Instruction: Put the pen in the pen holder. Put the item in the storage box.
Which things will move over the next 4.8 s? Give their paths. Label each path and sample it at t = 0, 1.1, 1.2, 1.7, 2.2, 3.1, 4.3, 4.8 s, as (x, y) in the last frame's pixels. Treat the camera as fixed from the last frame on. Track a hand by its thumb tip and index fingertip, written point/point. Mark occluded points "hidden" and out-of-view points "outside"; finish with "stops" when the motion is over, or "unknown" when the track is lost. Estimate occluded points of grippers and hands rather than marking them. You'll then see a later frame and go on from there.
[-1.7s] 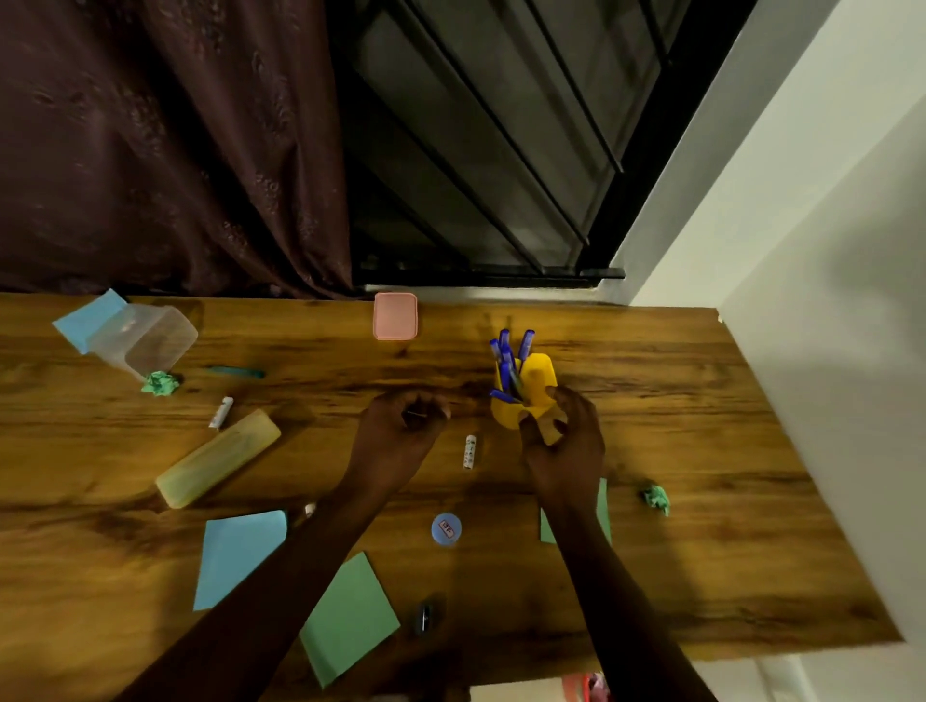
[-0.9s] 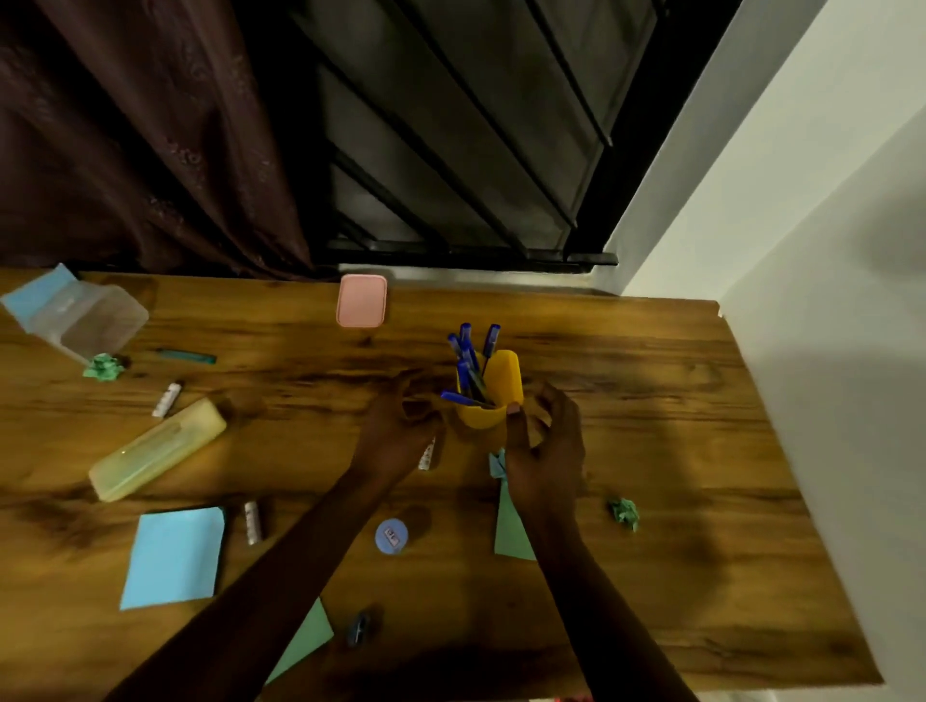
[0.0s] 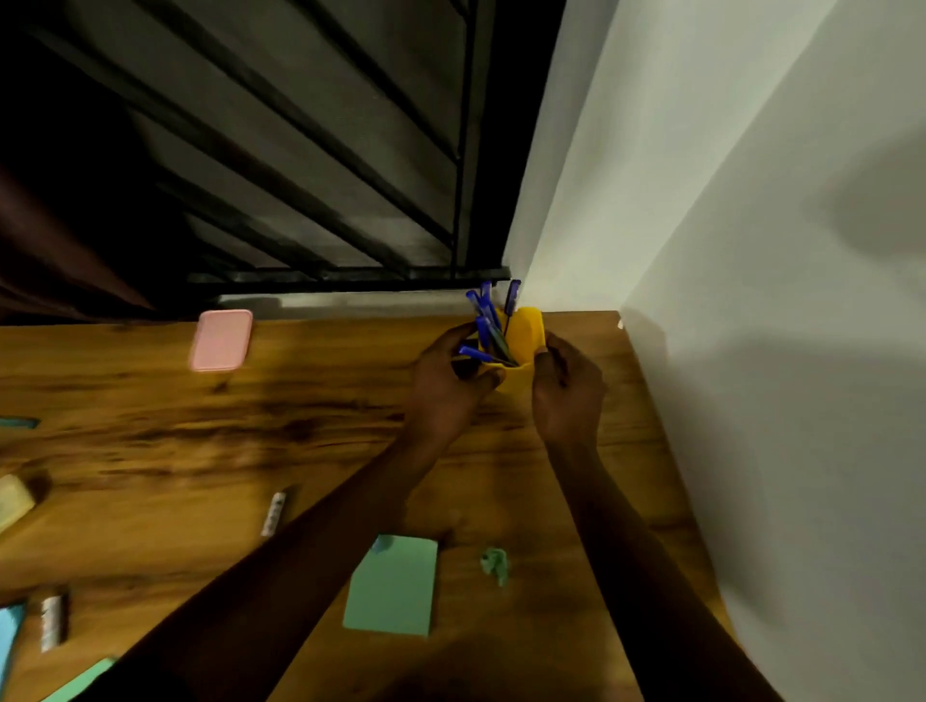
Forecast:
yellow pen holder with blue pens: (514, 347) (560, 342) stops
left hand: (502, 376)/(482, 326) (530, 374)/(510, 325) (507, 380)/(494, 335) (216, 475)/(213, 437) outside outside outside outside
right hand: (545, 349)/(537, 331) (593, 335)/(605, 318) (569, 343)/(579, 318) (256, 464)/(265, 428) outside outside outside (90, 497)/(100, 468)

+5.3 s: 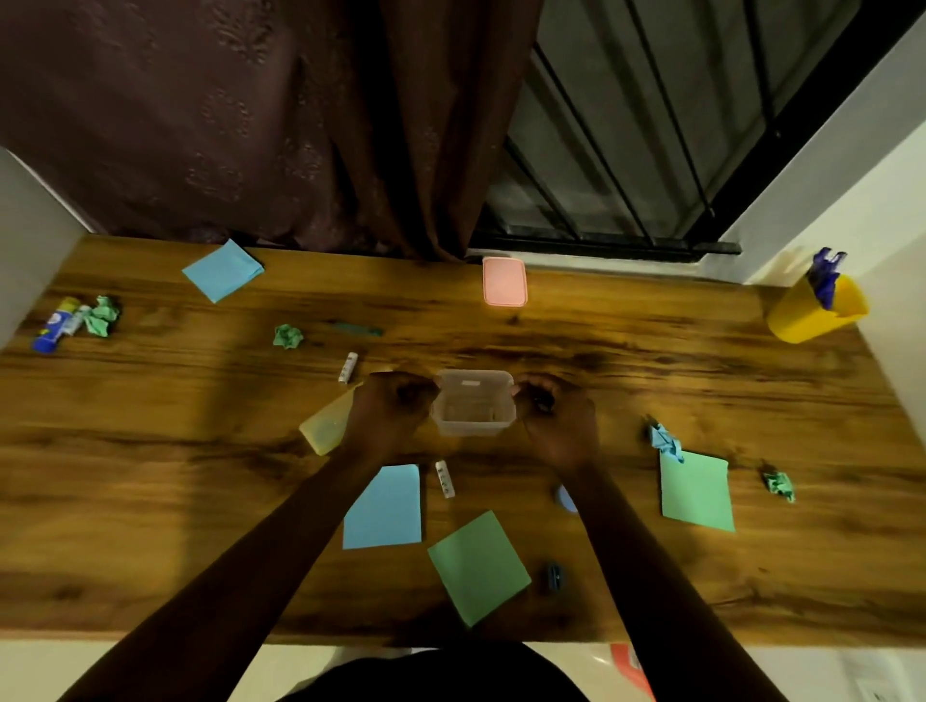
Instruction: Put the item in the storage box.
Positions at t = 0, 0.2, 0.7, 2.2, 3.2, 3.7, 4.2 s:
white battery: (347, 368) (348, 365) (351, 359) (432, 367) (453, 407) hidden hidden
white battery: (444, 479) (444, 479) (441, 469) (441, 407) stops
white battery: (588, 420) (588, 420) (588, 420) (588, 420) (588, 420) (581, 413) (574, 407)
left hand: (437, 382)/(436, 394) (385, 370)/(391, 366) (354, 363)/(361, 354) (440, 384)/(439, 363) (425, 387)/(431, 369) (482, 391)/(490, 373) (497, 409)/(508, 389)
right hand: (519, 390)/(516, 379) (510, 410)/(506, 396) (433, 473)/(434, 447) (462, 386)/(458, 388) (456, 395)/(465, 382) (559, 380)/(559, 386) (571, 410)/(574, 406)

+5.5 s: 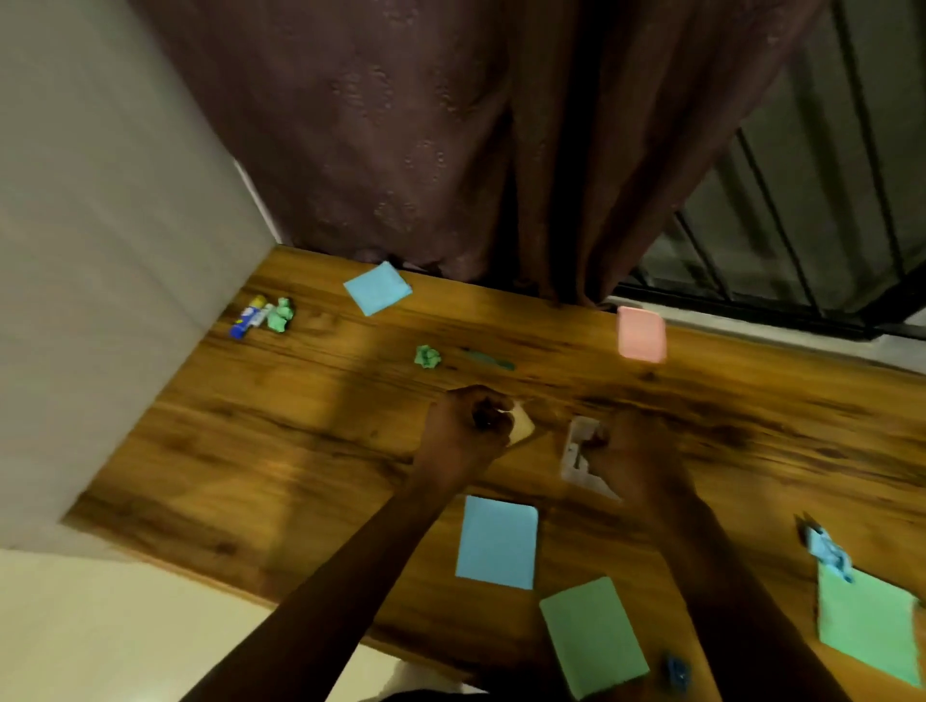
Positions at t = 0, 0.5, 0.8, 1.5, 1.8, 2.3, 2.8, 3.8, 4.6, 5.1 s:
white battery: (262, 314) (262, 314) (262, 314) (262, 314) (263, 314) (285, 309) (498, 394) (622, 440) (618, 460) (631, 471)
left hand: (509, 425)/(512, 413) (419, 408)/(425, 391) (326, 389)/(335, 371) (220, 358)/(224, 348) (220, 365)/(224, 354) (262, 344)/(265, 333) (464, 399)/(473, 391) (571, 449)/(570, 436) (576, 445)/(573, 431) (589, 378)/(592, 371)
right hand: (583, 446)/(595, 436) (493, 398)/(505, 416) (399, 375)/(409, 383) (247, 328)/(264, 292) (249, 324)/(271, 285) (279, 328)/(284, 284) (481, 419)/(499, 369) (610, 462)/(618, 436) (624, 456)/(622, 440) (664, 375)/(667, 362)

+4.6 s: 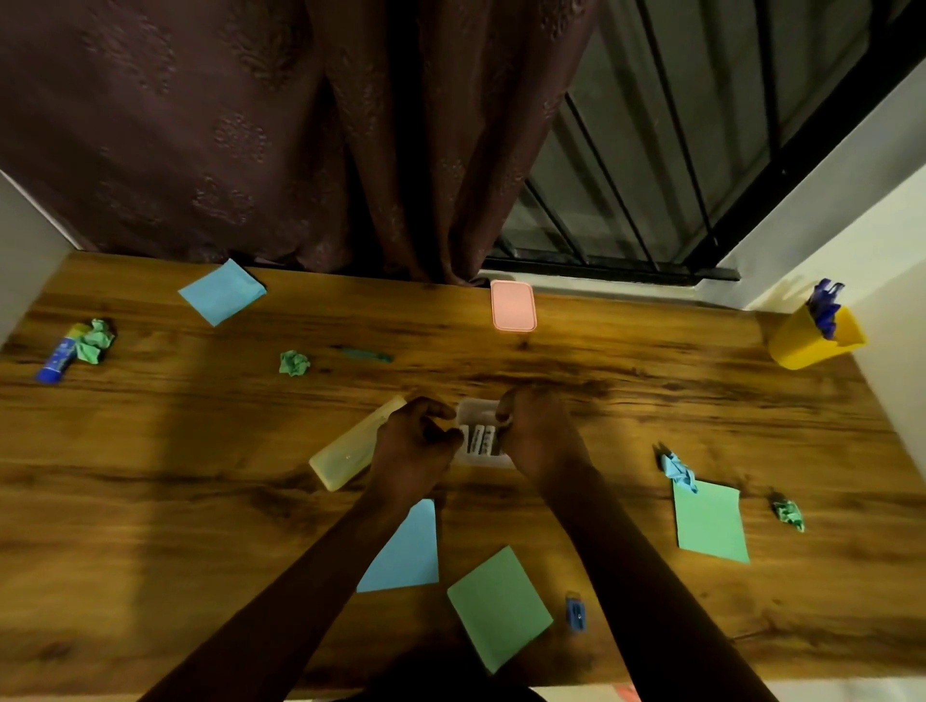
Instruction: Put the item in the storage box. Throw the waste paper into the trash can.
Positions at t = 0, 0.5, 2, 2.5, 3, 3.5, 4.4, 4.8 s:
pink box lid: (512, 305) (512, 305) (515, 369) (498, 427) stops
crumpled green paper: (294, 363) (294, 363) (294, 363) (294, 363) (294, 363) (294, 363) (278, 376) (270, 382)
left hand: (458, 430)/(453, 416) (462, 360)/(464, 353) (492, 387)/(490, 374) (465, 418)/(460, 401) (457, 412)/(458, 397) (461, 408)/(455, 392) (105, 403)/(99, 383) (60, 345)/(52, 306)
right hand: (505, 429)/(502, 414) (531, 344)/(533, 331) (547, 375)/(555, 345) (534, 425)/(537, 396) (529, 431)/(538, 404) (526, 430)/(533, 397) (261, 393)/(253, 337) (273, 379)/(269, 370)

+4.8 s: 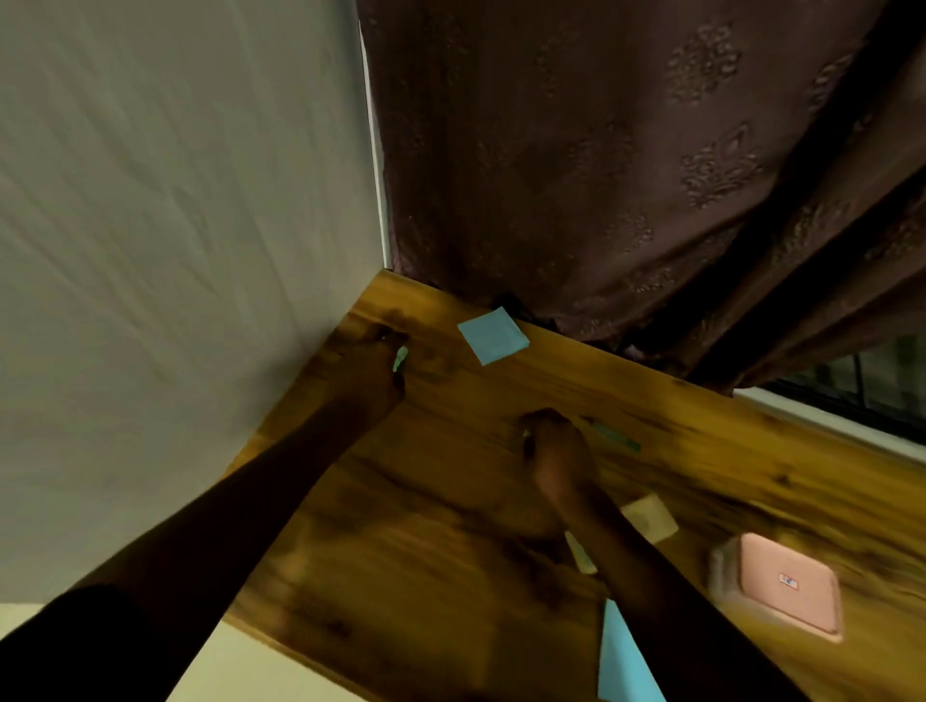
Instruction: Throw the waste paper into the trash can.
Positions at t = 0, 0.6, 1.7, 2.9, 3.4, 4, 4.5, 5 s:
crumpled green paper: (399, 358) (404, 347) (419, 362) (753, 642) outside outside outside outside
crumpled green paper: (527, 436) (522, 464) (528, 470) outside outside outside outside outside
left hand: (402, 361)/(402, 326) (424, 388)/(431, 375) (428, 370)/(419, 351) outside outside outside outside outside
right hand: (534, 435)/(525, 423) (510, 465)/(504, 435) (531, 473)/(527, 442) outside outside outside outside outside

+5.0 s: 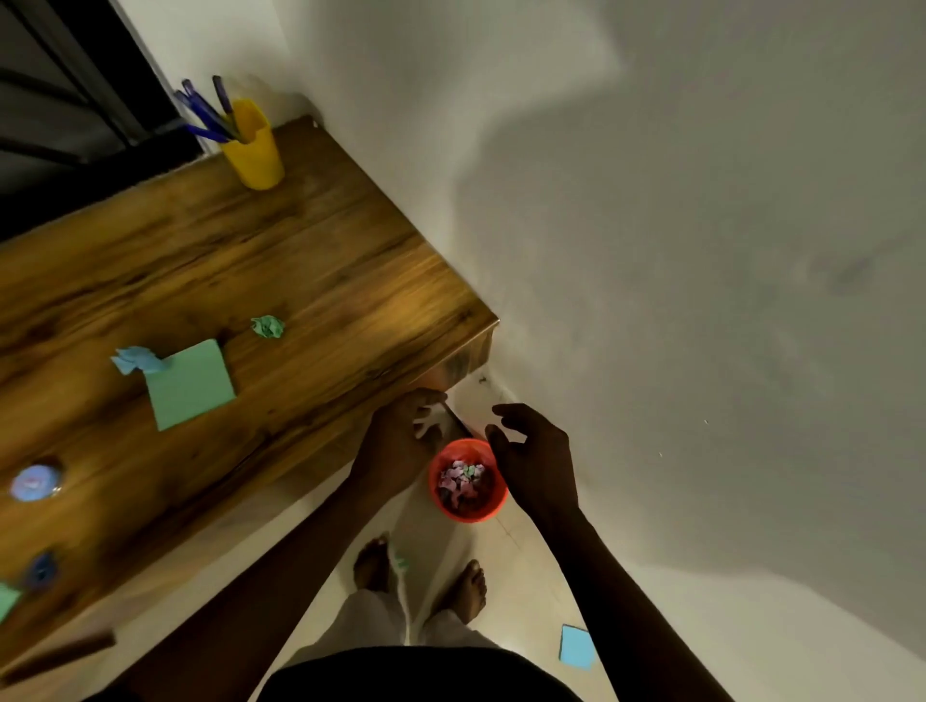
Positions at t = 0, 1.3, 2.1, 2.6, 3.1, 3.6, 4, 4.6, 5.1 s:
crumpled green paper: (401, 562) (401, 562) (401, 562) (401, 562) (401, 562) (401, 562) (401, 562) (420, 527) hidden
crumpled green paper: (268, 327) hidden (384, 414) (478, 459) hidden hidden hidden hidden hidden
crumpled blue paper: (137, 360) (150, 365) (307, 412) (437, 455) hidden hidden hidden hidden hidden
left hand: (436, 433)/(443, 401) (140, 381)/(152, 334) (306, 417)/(317, 398) (440, 469)/(442, 441) (413, 509)/(414, 481) (398, 539)/(398, 520) (402, 540)/(400, 519) (413, 530)/(419, 517) (443, 502)/(438, 475)
right hand: (493, 432)/(495, 407) (265, 360)/(239, 313) (373, 418)/(377, 390) (474, 463)/(480, 439) (470, 508)/(474, 490) (427, 541)/(431, 526) (413, 540)/(416, 516) (431, 536)/(429, 528) (469, 515)/(473, 489)

